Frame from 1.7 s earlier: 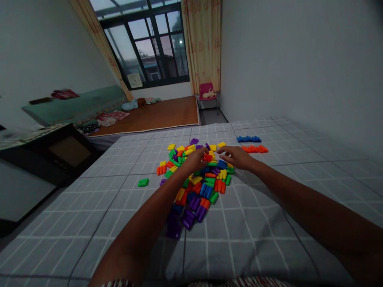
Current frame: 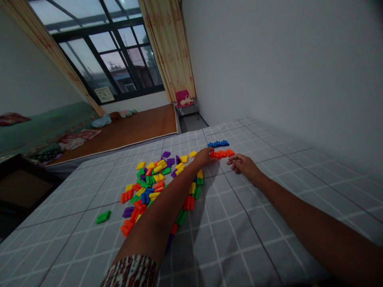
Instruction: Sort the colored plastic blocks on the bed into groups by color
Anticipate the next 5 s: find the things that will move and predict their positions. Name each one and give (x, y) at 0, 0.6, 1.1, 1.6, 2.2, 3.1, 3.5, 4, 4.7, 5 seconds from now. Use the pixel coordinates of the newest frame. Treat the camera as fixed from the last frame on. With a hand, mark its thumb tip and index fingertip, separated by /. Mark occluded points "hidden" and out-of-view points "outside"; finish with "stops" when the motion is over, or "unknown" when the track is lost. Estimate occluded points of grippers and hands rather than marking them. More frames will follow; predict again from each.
orange plastic block: hidden hidden hidden hidden hidden hidden (160, 189) (160, 191) (223, 151) (222, 151)
left hand: (214, 160)/(214, 151) (218, 155)/(216, 147) (214, 160)/(214, 151) (204, 159)/(206, 154) (162, 187)/(169, 183) (147, 189)/(153, 185) stops
right hand: (232, 163)/(229, 161) (231, 165)/(228, 162) (230, 166)/(227, 164) (232, 162)/(230, 161) (215, 158)/(213, 150) (162, 187)/(163, 185) (160, 192)/(158, 186) (163, 199)/(158, 189) (224, 152)/(223, 149) (222, 154)/(220, 148)

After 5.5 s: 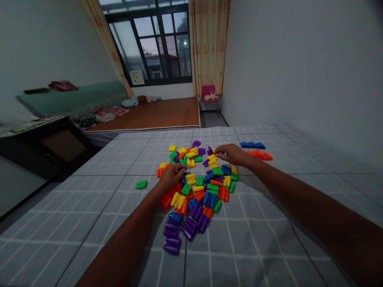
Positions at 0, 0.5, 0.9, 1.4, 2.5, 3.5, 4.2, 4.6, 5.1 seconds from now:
orange plastic block: hidden (189, 151) (188, 155) (184, 159) (269, 155) (269, 156) hidden hidden hidden
orange plastic block: hidden hidden hidden hidden hidden (187, 160) (231, 168) (256, 163) (253, 165)
left hand: (184, 170)/(188, 169) (184, 172)/(189, 170) (179, 163)/(182, 160) (183, 162)/(181, 162) (168, 154)/(167, 153) (188, 162)/(188, 157) (213, 165)/(210, 167) (208, 167)/(205, 169) (160, 159)/(159, 158)
right hand: (217, 155)/(214, 155) (192, 152)/(186, 149) (189, 156)/(185, 155) (186, 166)/(182, 156) (269, 158)/(262, 151) (222, 163)/(214, 160) (234, 175)/(229, 165) (258, 167)/(254, 160) unknown

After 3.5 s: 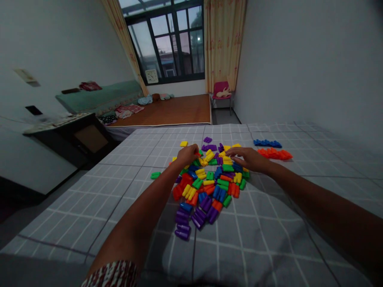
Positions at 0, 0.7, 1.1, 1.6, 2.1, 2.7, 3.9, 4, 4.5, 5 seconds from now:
orange plastic block: (197, 155) (242, 165) (269, 162) (265, 164) stops
orange plastic block: hidden (175, 165) (175, 165) (175, 165) (180, 163) (185, 162) (278, 161) (277, 163) (274, 164) (274, 164)
orange plastic block: (171, 167) (171, 167) (171, 167) (171, 167) (171, 167) (171, 167) (171, 167) (171, 167) (171, 167) (186, 164)
left hand: (199, 157)/(198, 153) (224, 161)/(220, 162) (218, 163)/(215, 165) (173, 152)/(172, 151) (178, 164)/(179, 157) (185, 165)/(185, 160) (199, 171)/(204, 167) (195, 169)/(199, 166) (161, 163)/(163, 160) (174, 170)/(175, 158)
right hand: (233, 159)/(225, 156) (245, 172)/(240, 162) (272, 166)/(268, 159) unknown

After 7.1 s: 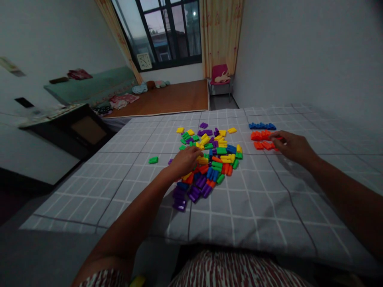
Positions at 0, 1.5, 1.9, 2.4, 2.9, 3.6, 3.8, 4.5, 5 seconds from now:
orange plastic block: (211, 183) (302, 133) (299, 133) (289, 135) (283, 135) stops
left hand: (198, 162)/(204, 158) (217, 161)/(221, 159) (217, 161)/(220, 161) (217, 162)/(220, 162) (216, 162)/(220, 161) (218, 164)/(221, 165) (218, 165)/(222, 165) (182, 154)/(186, 153) (177, 163)/(183, 161)
right hand: (274, 141)/(270, 139) (300, 135)/(297, 131) (296, 138)/(297, 130) (290, 139)/(287, 132) (286, 138)/(284, 130) (273, 147)/(271, 144) (270, 149)/(269, 147) (259, 146)/(254, 144) (193, 173)/(196, 165)

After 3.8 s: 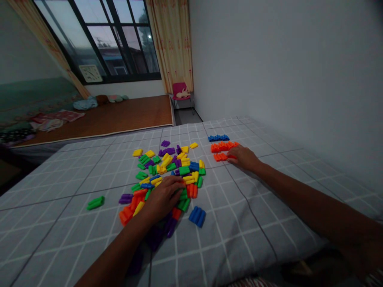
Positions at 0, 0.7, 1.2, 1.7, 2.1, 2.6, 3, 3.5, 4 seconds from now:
orange plastic block: hidden hidden hidden (146, 191) (178, 180) (235, 153) (233, 155) (231, 158) (231, 158)
left hand: (182, 191)/(187, 189) (135, 190)/(142, 186) (133, 200)/(142, 194) (142, 186)/(146, 181) (179, 174)/(174, 174) (188, 184)/(188, 183) (179, 180)/(180, 178) (123, 184)/(128, 179) (130, 203)/(132, 197)
right hand: (228, 160)/(228, 158) (218, 161)/(215, 159) (155, 208)/(159, 195) (162, 185)/(161, 180) (180, 184)/(174, 170) (238, 155)/(231, 149) (235, 158)/(230, 151) (234, 160)/(232, 152) (200, 174)/(195, 171)

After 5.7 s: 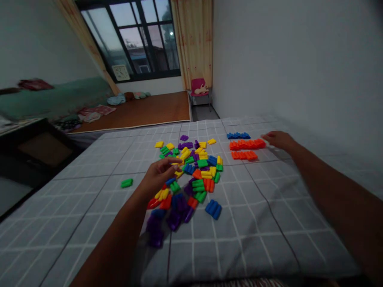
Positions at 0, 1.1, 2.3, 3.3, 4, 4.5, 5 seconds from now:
orange plastic block: hidden (189, 178) (249, 158) (262, 156) stops
bunch of orange plastic blocks: (153, 203) (153, 203) (153, 203) (153, 203) (155, 202) (190, 180) (213, 176)
left hand: (181, 168)/(182, 164) (185, 176)/(185, 172) (183, 178)/(184, 177) (158, 170)/(161, 168) (151, 211)/(158, 195) (186, 186)/(188, 168) (213, 177)/(211, 171)

